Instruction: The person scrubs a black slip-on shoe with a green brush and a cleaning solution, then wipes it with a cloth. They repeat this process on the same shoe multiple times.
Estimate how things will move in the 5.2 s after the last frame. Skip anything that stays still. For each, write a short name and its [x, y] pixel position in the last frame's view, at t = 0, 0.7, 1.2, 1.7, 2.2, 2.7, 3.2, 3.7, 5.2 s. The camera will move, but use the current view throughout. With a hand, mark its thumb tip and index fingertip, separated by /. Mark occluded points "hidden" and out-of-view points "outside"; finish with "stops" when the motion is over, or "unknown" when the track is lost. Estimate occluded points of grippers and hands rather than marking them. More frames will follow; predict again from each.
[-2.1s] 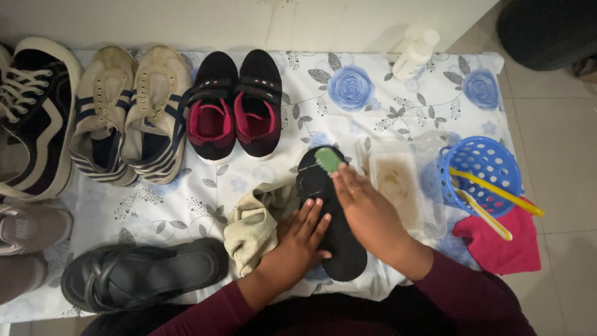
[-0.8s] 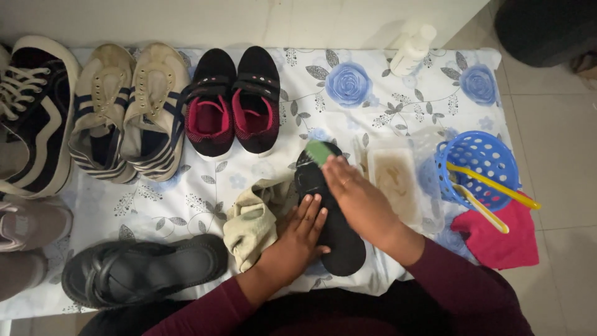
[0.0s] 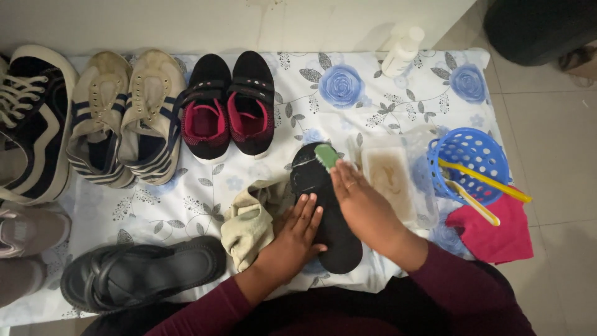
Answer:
green scrub brush: [331, 161] [312, 172] [315, 176] [311, 185] [316, 175] [308, 188] [331, 174] [318, 175] [335, 170]
left hand: [325, 247]/[321, 209] [332, 263]/[320, 209] [329, 264]/[320, 209] [329, 262]/[320, 208] stops
right hand: [360, 200]/[331, 169] [344, 196]/[317, 174] [351, 194]/[318, 175] [352, 196]/[314, 187] [357, 187]/[321, 176] [349, 197]/[312, 188] [378, 195]/[336, 174] [355, 198]/[321, 177] [356, 199]/[337, 173]

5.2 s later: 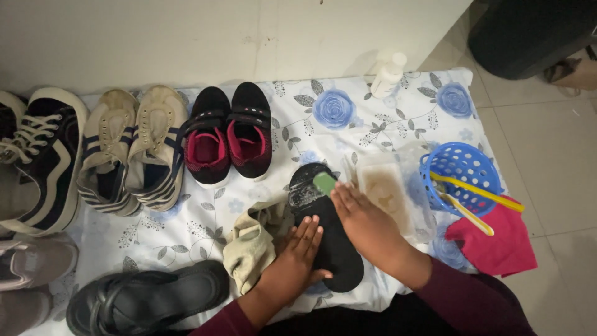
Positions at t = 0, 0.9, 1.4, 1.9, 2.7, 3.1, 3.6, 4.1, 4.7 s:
green scrub brush: [330, 189] [344, 193] [336, 193] [330, 192] [337, 206] [330, 199] [324, 192] [313, 195] [310, 205]
right hand: [352, 217]/[333, 192] [363, 225]/[346, 198] [360, 225]/[339, 196] [353, 223]/[333, 197] [362, 234]/[341, 210] [354, 228]/[333, 202] [347, 213]/[329, 195] [341, 219]/[317, 201] [340, 221]/[313, 207]

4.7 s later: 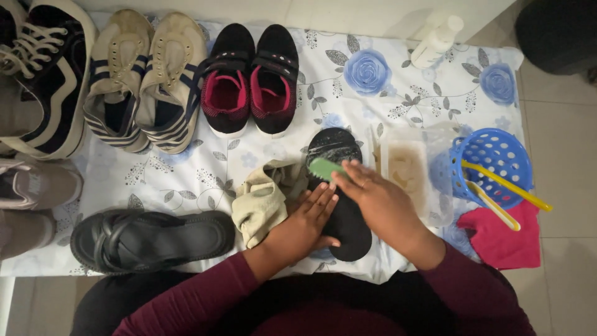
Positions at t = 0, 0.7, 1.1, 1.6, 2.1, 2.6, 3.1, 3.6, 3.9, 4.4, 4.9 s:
green scrub brush: [331, 172] [326, 166] [339, 160] [343, 151] [333, 156] [343, 150] [323, 160] [360, 147] [326, 154] [343, 134] [333, 134]
right hand: [359, 192]/[334, 174] [344, 189]/[330, 171] [366, 187]/[342, 168] [362, 180]/[342, 164] [358, 176]/[341, 153] [363, 175]/[350, 151] [333, 193]/[321, 169] [368, 178]/[358, 153] [340, 191]/[326, 161] [355, 162]/[343, 138] [351, 163]/[329, 137]

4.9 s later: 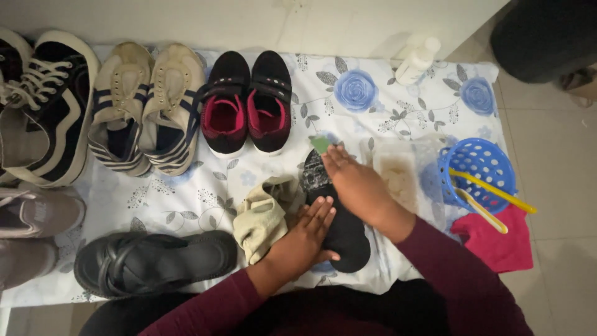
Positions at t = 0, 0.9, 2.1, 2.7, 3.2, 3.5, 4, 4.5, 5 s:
green scrub brush: [326, 150] [328, 154] [342, 197] [345, 177] [321, 168] [325, 166] [336, 153] [352, 167] [342, 181]
right hand: [346, 177]/[323, 153] [345, 174]/[329, 158] [363, 226]/[345, 205] [360, 206]/[345, 183] [332, 196]/[323, 174] [338, 194]/[326, 173] [350, 181]/[336, 160] [364, 193]/[352, 171] [357, 210]/[342, 188]

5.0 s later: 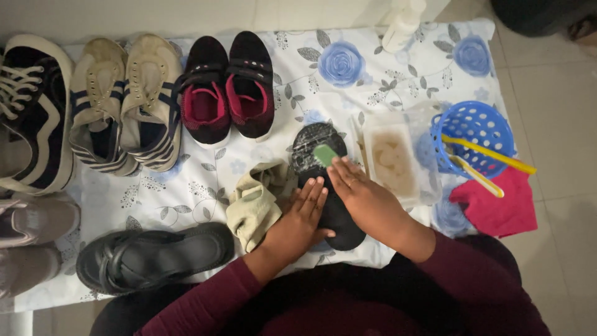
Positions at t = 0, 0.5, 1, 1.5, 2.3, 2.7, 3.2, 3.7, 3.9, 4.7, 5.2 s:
green scrub brush: [330, 160] [323, 152] [316, 174] [326, 167] [318, 182] [327, 178] [331, 171] [351, 163] [355, 161] [331, 172] [331, 170]
left hand: [334, 233]/[326, 188] [336, 235]/[327, 190] [336, 237]/[327, 199] [336, 234]/[326, 202] [337, 235]/[327, 209] [338, 237]/[326, 209] [339, 241]/[326, 208] [339, 240]/[325, 202] stops
right hand: [348, 188]/[331, 167] [339, 178]/[324, 158] [334, 200]/[317, 183] [344, 189]/[328, 172] [332, 206]/[320, 191] [341, 205]/[325, 187] [344, 195]/[333, 176] [367, 190]/[353, 169] [369, 190]/[357, 167] [348, 213]/[327, 182] [348, 194]/[329, 178]

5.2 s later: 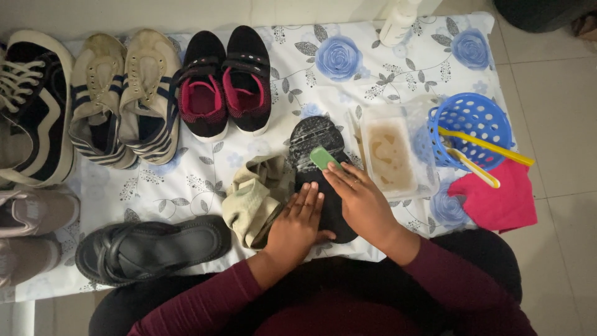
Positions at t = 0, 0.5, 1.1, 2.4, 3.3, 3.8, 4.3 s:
green scrub brush: [326, 162] [326, 166] [327, 168] [318, 173] [317, 173] [333, 175] [340, 166]
left hand: [336, 236]/[322, 194] [336, 236]/[322, 194] [335, 236]/[326, 202] [336, 236]/[329, 208] stops
right hand: [344, 186]/[324, 169] [341, 183]/[327, 176] [350, 191]/[326, 168] [350, 191]/[318, 178] [342, 188]/[316, 176] [348, 198]/[333, 176] [349, 193]/[339, 167]

